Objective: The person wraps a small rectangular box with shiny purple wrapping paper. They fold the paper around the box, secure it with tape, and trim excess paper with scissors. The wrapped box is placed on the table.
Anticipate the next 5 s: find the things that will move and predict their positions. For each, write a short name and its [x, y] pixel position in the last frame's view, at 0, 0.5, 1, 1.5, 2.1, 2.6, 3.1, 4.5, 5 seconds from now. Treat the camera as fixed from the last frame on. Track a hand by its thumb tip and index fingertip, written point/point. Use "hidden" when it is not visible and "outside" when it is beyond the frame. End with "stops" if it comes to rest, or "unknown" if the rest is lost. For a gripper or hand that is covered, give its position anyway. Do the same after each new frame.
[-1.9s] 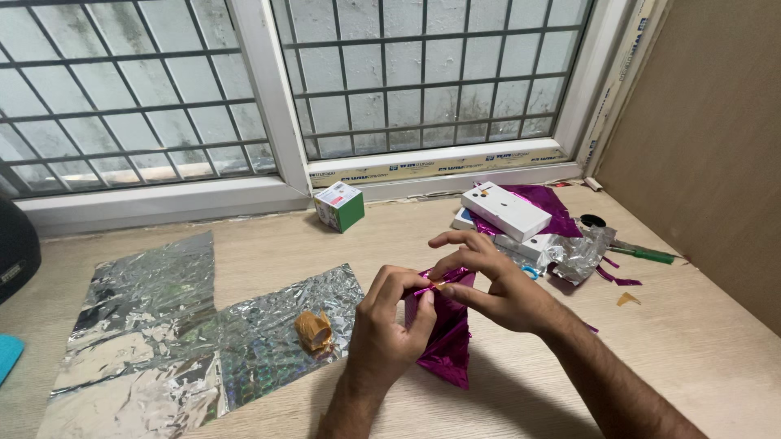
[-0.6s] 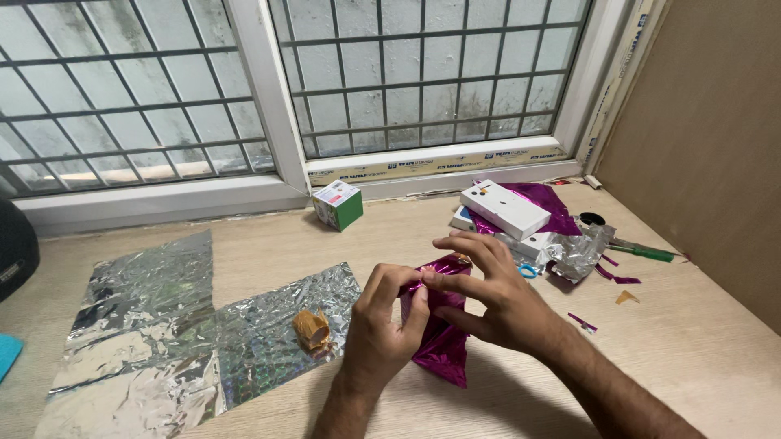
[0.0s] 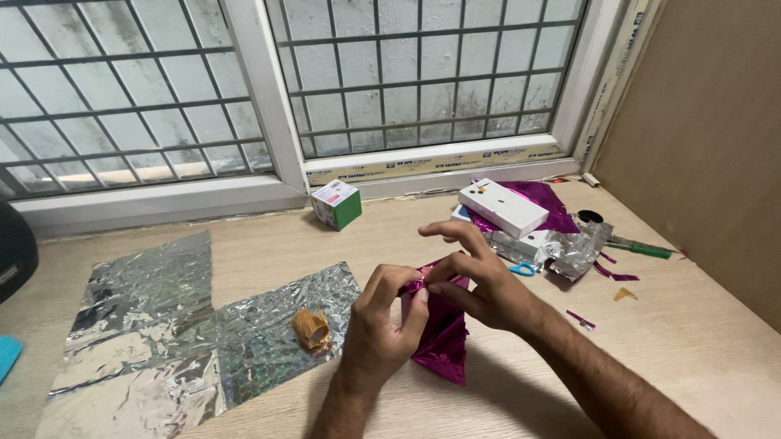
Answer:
box wrapped in shiny purple paper: [442, 324] [442, 323] [442, 323] [443, 324] [440, 319] [440, 320] [407, 276] [422, 309] [433, 293]
left hand: [423, 292]/[418, 275] [425, 289]/[427, 269] [424, 288]/[425, 270] [426, 289]/[428, 275] [423, 286]/[421, 277] [423, 294]/[411, 280] [357, 257]/[335, 246] [407, 281]/[358, 252] [417, 289]/[380, 250]
right hand: [430, 296]/[430, 280] [440, 294]/[434, 285] [443, 296]/[431, 277] [447, 296]/[430, 249] [463, 279]/[459, 271] [467, 275]/[456, 265] [486, 235]/[475, 229] [448, 301]/[432, 304] [454, 281]/[463, 252]

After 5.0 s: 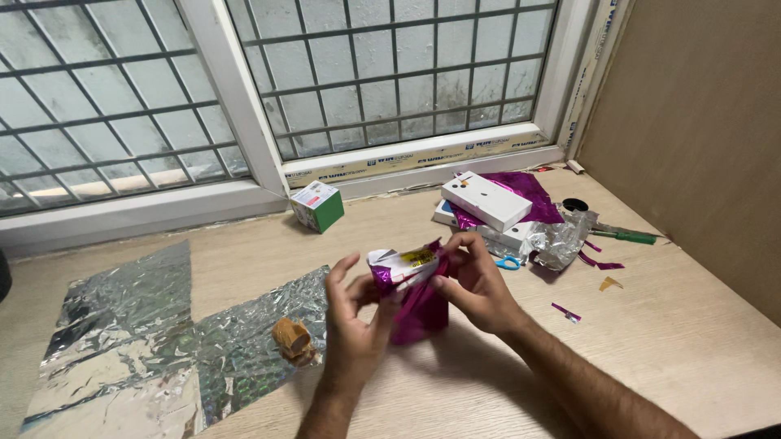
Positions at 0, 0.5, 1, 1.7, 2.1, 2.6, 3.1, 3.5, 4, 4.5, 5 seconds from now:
left hand: [397, 294]/[358, 256] [405, 280]/[403, 239] [422, 258]/[427, 247] [368, 280]/[359, 267] [416, 302]/[403, 292] [408, 300]/[396, 293] [403, 312]/[395, 282] [407, 314]/[356, 262] [398, 302]/[387, 282] stops
right hand: [436, 283]/[444, 252] [435, 290]/[442, 254] [429, 291]/[437, 254] [434, 280]/[446, 249] [445, 277]/[441, 237] [443, 228]/[441, 214] [434, 289]/[423, 247] [434, 282]/[438, 248] [437, 281]/[453, 224] [400, 289]/[401, 274] [402, 276]/[412, 270]

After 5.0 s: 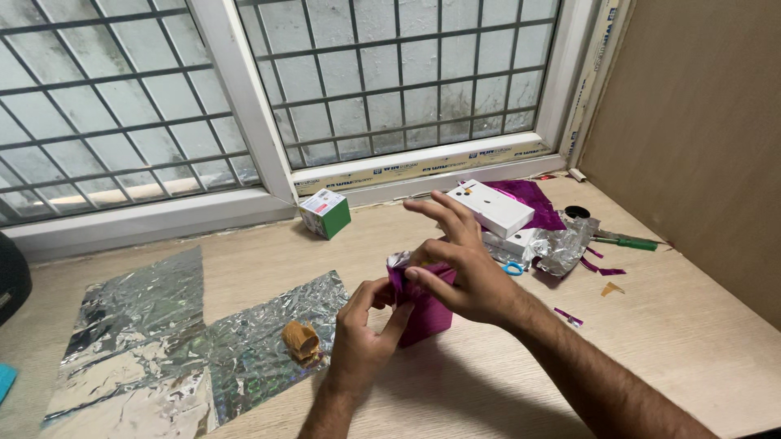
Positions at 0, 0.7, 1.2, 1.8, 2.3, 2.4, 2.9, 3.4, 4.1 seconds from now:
left hand: [410, 306]/[400, 283] [412, 305]/[398, 281] [408, 300]/[385, 283] [408, 300]/[389, 281] [408, 301]/[391, 278] [408, 301]/[392, 277] [407, 299]/[394, 276] [403, 288]/[398, 282] [404, 288]/[399, 283]
right hand: [409, 279]/[419, 273] [404, 279]/[415, 273] [405, 277]/[416, 273] [404, 274]/[415, 268] [403, 271]/[415, 268] [403, 272]/[414, 269] [399, 274]/[413, 270] [429, 247]/[424, 229] [452, 296]/[463, 266]

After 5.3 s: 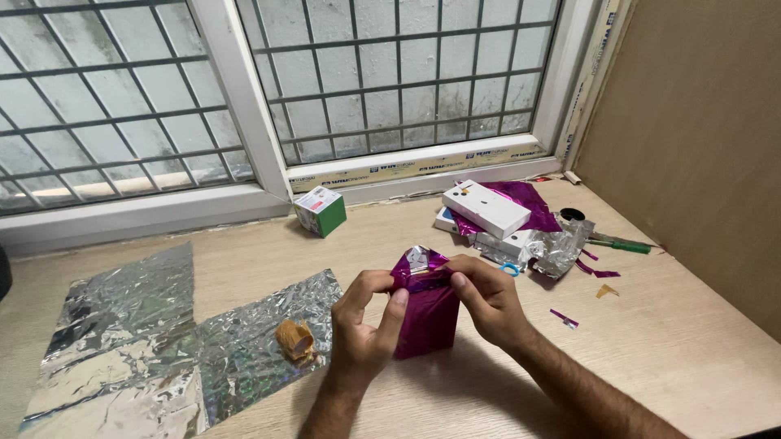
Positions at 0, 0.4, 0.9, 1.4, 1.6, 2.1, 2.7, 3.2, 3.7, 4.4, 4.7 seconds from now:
left hand: [401, 292]/[399, 287] [399, 288]/[399, 285] [400, 285]/[395, 285] [399, 283]/[402, 270] [400, 282]/[404, 273] [402, 281]/[405, 280] [401, 282]/[404, 279] [396, 287]/[399, 278] [387, 282]/[395, 279] [387, 290]/[392, 282] [396, 284]/[395, 280]
right hand: [456, 279]/[441, 274] [452, 277]/[437, 273] [447, 277]/[434, 273] [447, 276]/[434, 273] [447, 275]/[434, 273] [446, 275]/[440, 246] [444, 271]/[436, 268] stops

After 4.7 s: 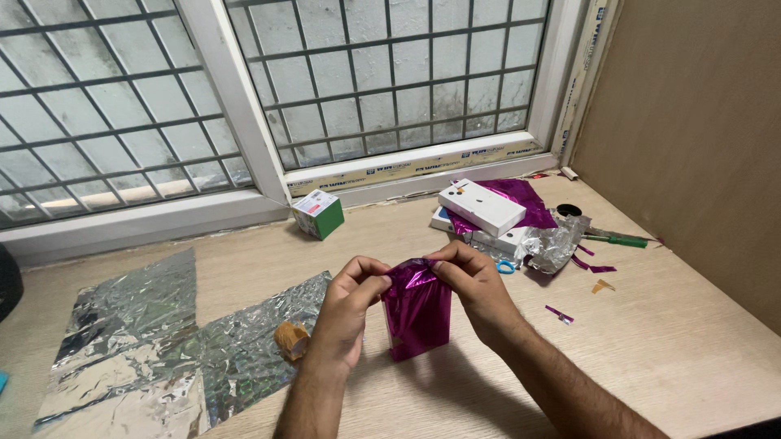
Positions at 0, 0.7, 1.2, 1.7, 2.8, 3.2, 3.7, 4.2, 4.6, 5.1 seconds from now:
left hand: [390, 282]/[389, 278] [374, 274]/[388, 273] [383, 278]/[390, 276] [380, 275]/[392, 273] [402, 311]/[386, 278] [396, 293]/[386, 275] [388, 289]/[368, 275] [383, 288]/[375, 287] [380, 286]/[376, 283] [390, 294]/[360, 266]
right hand: [436, 266]/[430, 265] [436, 267]/[429, 266] [436, 266]/[428, 266] [437, 266]/[428, 264] [433, 283]/[433, 264] [436, 282]/[431, 260] [437, 283]/[445, 248] [435, 283]/[442, 261] stops

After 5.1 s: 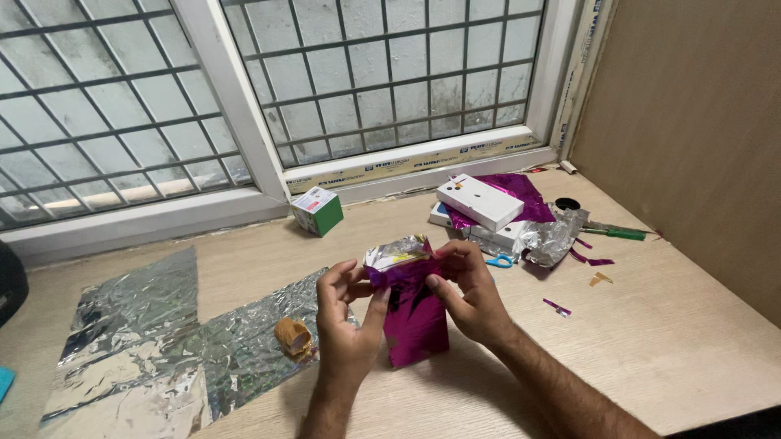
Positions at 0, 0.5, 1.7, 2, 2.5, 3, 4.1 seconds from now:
box wrapped in shiny purple paper: [412, 307] [412, 307] [403, 292] [395, 317] [389, 315] [398, 297] [398, 297]
brown tape roll: [293, 337] [293, 337] [293, 337] [293, 337] [295, 341] [297, 345] [393, 296]
left hand: [387, 289]/[357, 262] [369, 285]/[361, 267] [380, 274]/[382, 276] [374, 285]/[380, 294] [330, 292]/[317, 275] [317, 349]/[286, 299] [403, 315]/[401, 257]
right hand: [431, 281]/[438, 256] [431, 279]/[439, 254] [433, 262]/[438, 243] [429, 277]/[437, 266] [415, 313]/[413, 305] [414, 311]/[412, 308] [406, 326]/[412, 314]

